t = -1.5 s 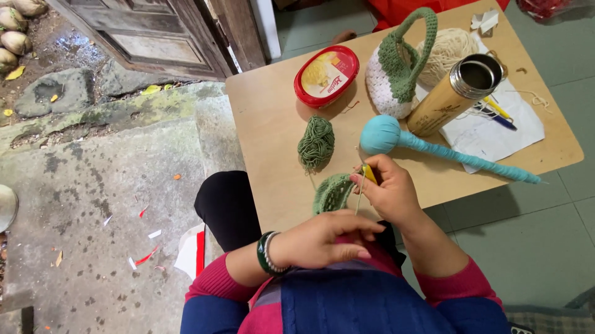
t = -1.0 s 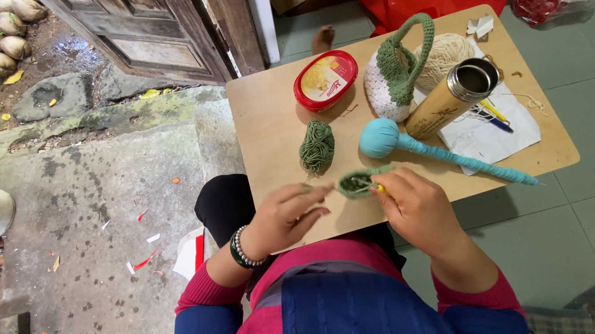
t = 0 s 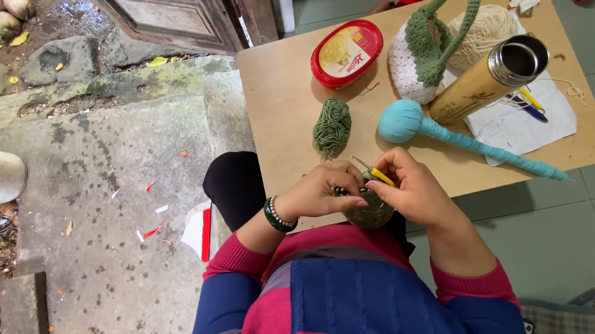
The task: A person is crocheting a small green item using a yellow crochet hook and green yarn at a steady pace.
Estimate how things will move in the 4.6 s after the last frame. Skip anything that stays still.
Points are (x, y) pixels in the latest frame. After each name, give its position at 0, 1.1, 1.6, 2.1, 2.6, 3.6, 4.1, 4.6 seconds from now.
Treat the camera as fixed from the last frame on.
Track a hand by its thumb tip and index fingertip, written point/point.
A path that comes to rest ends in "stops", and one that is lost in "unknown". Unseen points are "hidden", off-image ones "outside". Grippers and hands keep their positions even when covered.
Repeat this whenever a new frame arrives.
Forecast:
yellow crochet hook: (382, 177) (389, 183) (405, 181) (418, 165) (422, 165) (405, 194) (422, 148) (437, 153)
small green crochet piece: (368, 208) (345, 174) (359, 204) (358, 210) (359, 204) (369, 208) (351, 202) (348, 198)
left hand: (365, 204)/(361, 200) (369, 175)/(370, 131) (362, 174)/(360, 130) (367, 184)/(363, 131) (370, 182)/(367, 131) (377, 180)/(378, 147) (363, 170)/(363, 144) (356, 167)/(354, 138)
right hand: (372, 182)/(375, 167) (392, 180)/(385, 176) (458, 225)/(386, 160) (400, 159)/(390, 159) (403, 156)/(395, 158) (388, 181)/(386, 173) (420, 140)/(410, 140) (417, 144)/(407, 144)

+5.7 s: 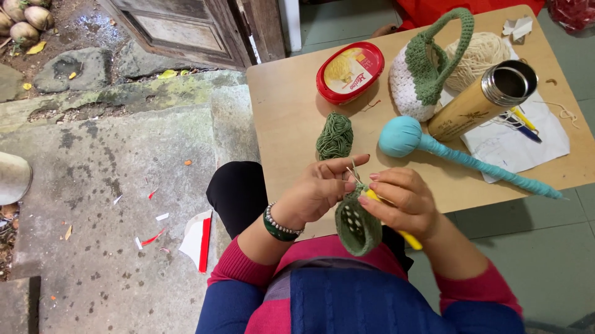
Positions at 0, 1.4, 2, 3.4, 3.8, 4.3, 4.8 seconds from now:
yellow crochet hook: (386, 209) (414, 178) (413, 190) (416, 182) (420, 186) (427, 199) (440, 217)
small green crochet piece: (358, 225) (357, 212) (367, 178) (376, 217) (364, 210) (385, 171) (370, 223)
left hand: (356, 187)/(365, 155) (373, 189)/(373, 153) (377, 180)/(371, 149) (380, 199)/(385, 179) (381, 182)/(378, 150) (382, 189)/(374, 154) (370, 206)/(377, 181)
right hand: (364, 202)/(360, 205) (406, 173)/(396, 170) (410, 185)/(402, 175) (411, 175)/(400, 174) (409, 177)/(401, 174) (417, 197)/(411, 190) (420, 215)/(414, 210)

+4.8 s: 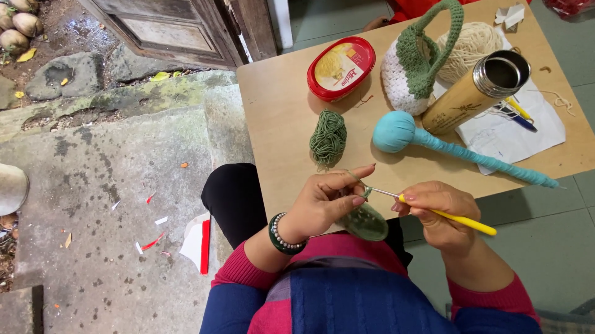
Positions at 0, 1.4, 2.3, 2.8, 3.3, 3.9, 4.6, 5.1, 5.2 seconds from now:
yellow crochet hook: (434, 212) (436, 201) (443, 196) (416, 217) (390, 215) (410, 239) (418, 177) (407, 179) (417, 186)
small green crochet piece: (364, 220) (370, 230) (362, 218) (363, 218) (363, 226) (354, 210) (361, 213) (371, 184) (378, 167)
left hand: (363, 202)/(369, 177) (376, 199)/(382, 171) (372, 189)/(375, 163) (371, 188)/(369, 154) (372, 195)/(379, 164) (361, 187)/(375, 160) (378, 189)/(375, 152) (375, 174)/(362, 141) (378, 179)/(366, 145)
right hand: (413, 210)/(407, 205) (423, 197)/(420, 190) (415, 184)/(414, 184) (392, 195)/(393, 192) (369, 201)/(368, 207) (386, 226)/(384, 224) (407, 171)/(400, 169) (404, 177)/(397, 169) (407, 181)/(403, 174)

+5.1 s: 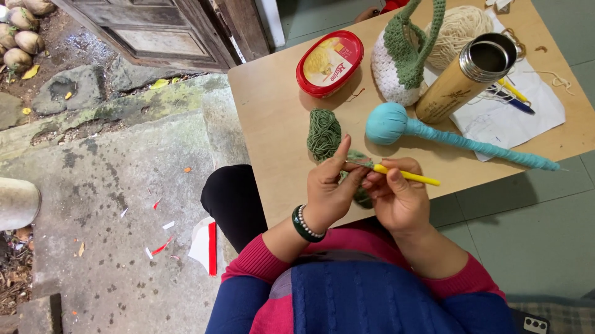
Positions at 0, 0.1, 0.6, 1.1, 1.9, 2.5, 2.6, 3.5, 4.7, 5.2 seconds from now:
yellow crochet hook: (398, 173) (407, 179) (425, 200) (404, 176) (412, 182) (432, 205) (434, 206) (399, 218) (438, 196) (422, 211)
small green crochet piece: (360, 180) (367, 162) (338, 224) (354, 223) (366, 177) (341, 215) (337, 215) (352, 218) (354, 211) (359, 207)
left hand: (364, 169)/(347, 138) (367, 174)/(353, 141) (355, 189)/(361, 173) (371, 190)/(368, 148) (368, 178)/(359, 147) (355, 198)/(362, 174) (354, 197)/(362, 176) (368, 193)/(364, 153) (365, 185)/(359, 150) (366, 183)/(355, 150)
right hand: (394, 170)/(387, 163) (397, 175)/(393, 167) (401, 199)/(398, 192) (398, 171)/(390, 172) (405, 178)/(401, 172) (407, 204)/(403, 199) (408, 206)/(404, 200) (381, 204)/(381, 203) (409, 184)/(415, 183) (394, 192)/(396, 187)

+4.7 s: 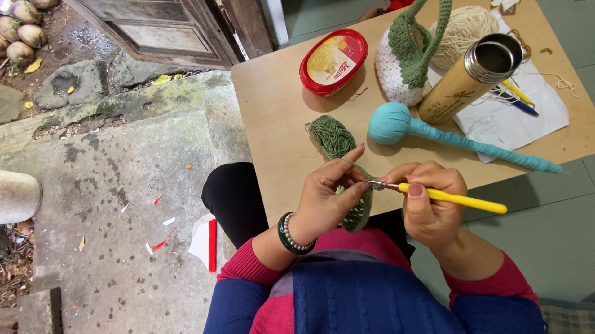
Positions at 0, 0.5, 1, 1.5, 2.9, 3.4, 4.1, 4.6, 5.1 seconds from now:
yellow crochet hook: (441, 196) (425, 211) (432, 192) (438, 171) (432, 167) (431, 182) (430, 200) (419, 201) (409, 202)
small green crochet piece: (356, 210) (361, 206) (354, 209) (355, 204) (356, 203) (352, 201) (354, 201) (352, 194) (352, 199)
left hand: (368, 184)/(362, 148) (369, 181)/(358, 148) (363, 176)/(354, 138) (364, 177)/(359, 136) (360, 170)/(350, 132) (357, 169)/(354, 141) (359, 169)/(359, 157) (357, 169)/(349, 139) (357, 168)/(359, 155)
right hand: (412, 184)/(417, 182) (396, 191)/(399, 186) (402, 179)/(404, 175) (414, 166)/(413, 165) (416, 159)/(416, 155) (410, 167)/(410, 167) (405, 181)/(408, 178) (397, 180)/(400, 176) (387, 179)/(390, 174)

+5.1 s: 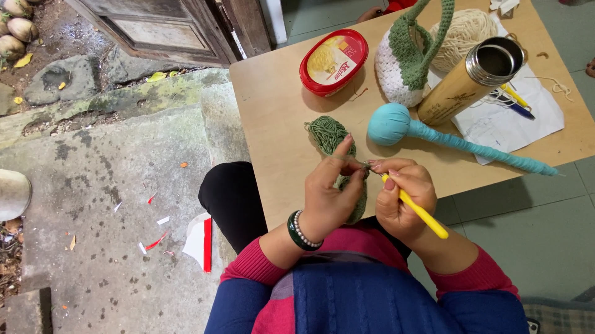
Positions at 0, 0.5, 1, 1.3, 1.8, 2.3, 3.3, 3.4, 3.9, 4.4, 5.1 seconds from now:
yellow crochet hook: (411, 203) (413, 202) (378, 198) (384, 213) (404, 221) (407, 172) (401, 179) (415, 184) (432, 197) (410, 176) (409, 174)
small green crochet piece: (354, 199) (350, 205) (354, 207) (336, 218) (337, 203) (374, 210) (362, 179) (369, 178) (347, 188) (340, 222) (355, 221)
green yarn ball: (329, 135) (329, 135) (329, 135) (329, 135) (329, 135) (329, 135) (329, 135) (335, 140) (334, 144) (334, 144) (341, 149)
left hand: (358, 168)/(362, 155) (363, 173)/(338, 124) (363, 177)/(334, 127) (357, 194)/(357, 140) (350, 174)/(351, 130) (366, 181)/(357, 130) (364, 171)/(337, 128) (365, 176)/(341, 129) (364, 190)/(355, 140) (374, 193)/(364, 138) (378, 186)/(354, 129)
right hand: (390, 180)/(393, 174) (389, 182)/(390, 176) (361, 181)/(363, 183) (367, 200)/(363, 206) (379, 211)/(378, 207) (394, 165)/(388, 162) (395, 176)/(391, 169) (401, 184)/(398, 175) (405, 196)/(402, 191) (399, 175)/(391, 175) (396, 167)/(391, 164)

